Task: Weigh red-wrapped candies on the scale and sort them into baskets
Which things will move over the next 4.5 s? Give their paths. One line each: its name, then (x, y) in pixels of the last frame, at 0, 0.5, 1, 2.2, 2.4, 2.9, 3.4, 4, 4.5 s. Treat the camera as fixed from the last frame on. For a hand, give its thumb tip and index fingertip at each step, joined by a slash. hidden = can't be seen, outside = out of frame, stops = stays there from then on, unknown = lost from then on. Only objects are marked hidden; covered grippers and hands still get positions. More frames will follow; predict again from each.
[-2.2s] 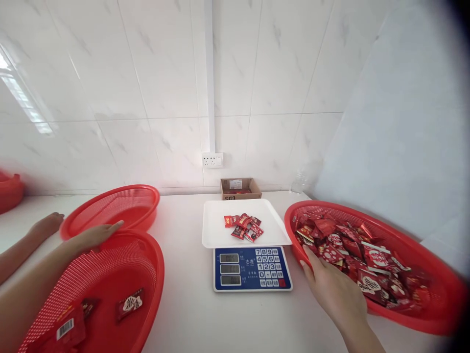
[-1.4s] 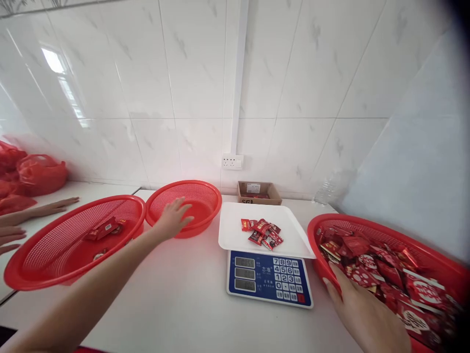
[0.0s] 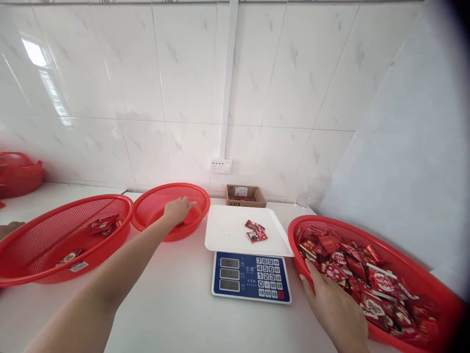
handful of red and white candies: (256, 231) (260, 235) (226, 207) (172, 224) stops
bunch of red candy packets: hidden hidden hidden (333, 273) (341, 255) (286, 224) (247, 226) (247, 228) (241, 229)
left hand: (196, 201)/(191, 204) (267, 244)/(266, 228) (229, 211)/(230, 204) (203, 245)/(204, 239) (201, 244)/(202, 238) (198, 241)/(200, 237) stops
right hand: (308, 274)/(308, 262) (309, 275)/(308, 263) (309, 276)/(308, 263) (331, 272)/(330, 275) (337, 251)/(335, 253) (282, 205)/(279, 205) (254, 210)/(251, 210) (249, 224)/(247, 218) (229, 235)/(231, 226)

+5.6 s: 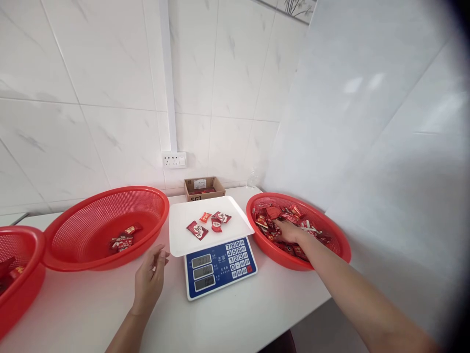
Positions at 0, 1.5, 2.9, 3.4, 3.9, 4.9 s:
red plastic basket: (109, 227) (109, 227) (109, 227) (109, 227) (109, 227) outside
left hand: (164, 253)/(164, 247) (162, 254)/(164, 248) (163, 254)/(166, 247) (163, 254)/(166, 248) (154, 254)/(158, 247) outside

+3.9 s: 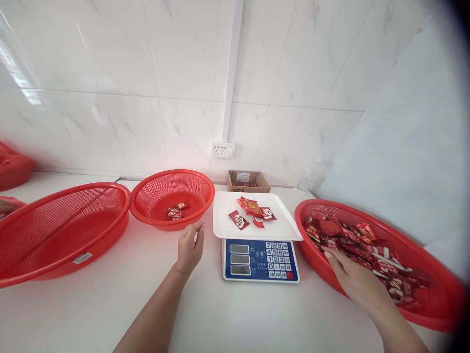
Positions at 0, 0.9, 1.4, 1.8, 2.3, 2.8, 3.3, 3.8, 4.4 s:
red plastic basket: (62, 231) (62, 231) (168, 196) (180, 194) stops
red plastic basket: (173, 198) (118, 299) (51, 304) stops
bunch of red candy packets: (252, 218) (252, 218) (252, 218) (252, 218) (252, 218) (260, 216) (250, 218) (250, 218) (275, 218)
red and gold candy packet: (251, 206) (251, 206) (251, 206) (251, 206) (251, 206) (255, 209) (232, 188) (175, 199) (175, 199)
left hand: (201, 227)/(204, 222) (105, 233)/(102, 225) (123, 218)/(144, 208) (174, 216)/(176, 212) (230, 218)/(229, 203) (270, 225)/(266, 212) (237, 187)/(235, 184) (220, 197)/(216, 184) (291, 226)/(281, 216)

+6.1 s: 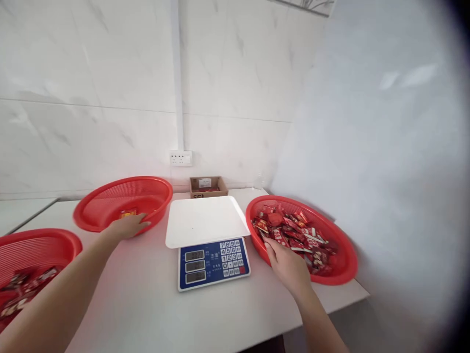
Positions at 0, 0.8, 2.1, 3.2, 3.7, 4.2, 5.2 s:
red patterned candy packets: hidden (301, 245) (203, 217) (194, 217) stops
few red-wrapped candies: hidden hidden hidden hidden hidden (272, 224) (207, 226)
right hand: (269, 244)/(265, 239) (302, 256)/(295, 238) (209, 209)/(214, 208) (286, 215)/(286, 215) (279, 242)/(272, 228) (266, 229)/(269, 227) (211, 213)/(216, 216)

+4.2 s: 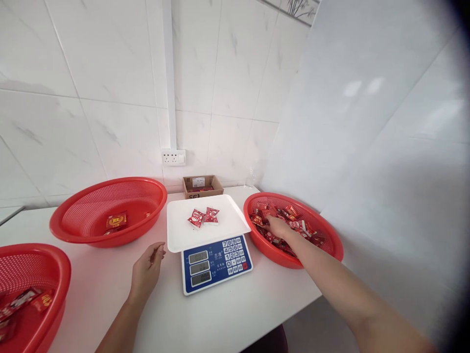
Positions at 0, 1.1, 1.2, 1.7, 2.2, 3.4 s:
few red-wrapped candies: (269, 220) (204, 228) stops
right hand: (263, 225)/(264, 222) (210, 213)/(215, 215) (213, 212)/(217, 214) (275, 215)/(275, 205) (270, 236)/(270, 240) (268, 212)/(269, 214)

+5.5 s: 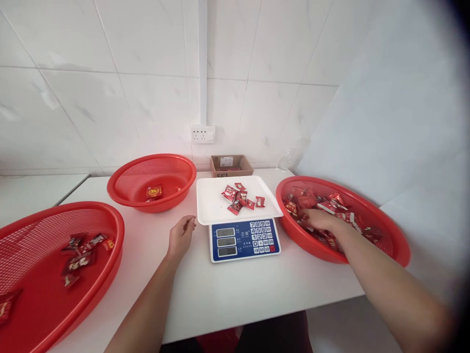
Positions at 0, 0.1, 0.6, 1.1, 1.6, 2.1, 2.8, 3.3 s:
small red candy: hidden hidden hidden (315, 195) (263, 188) (238, 189) (240, 197) (240, 197)

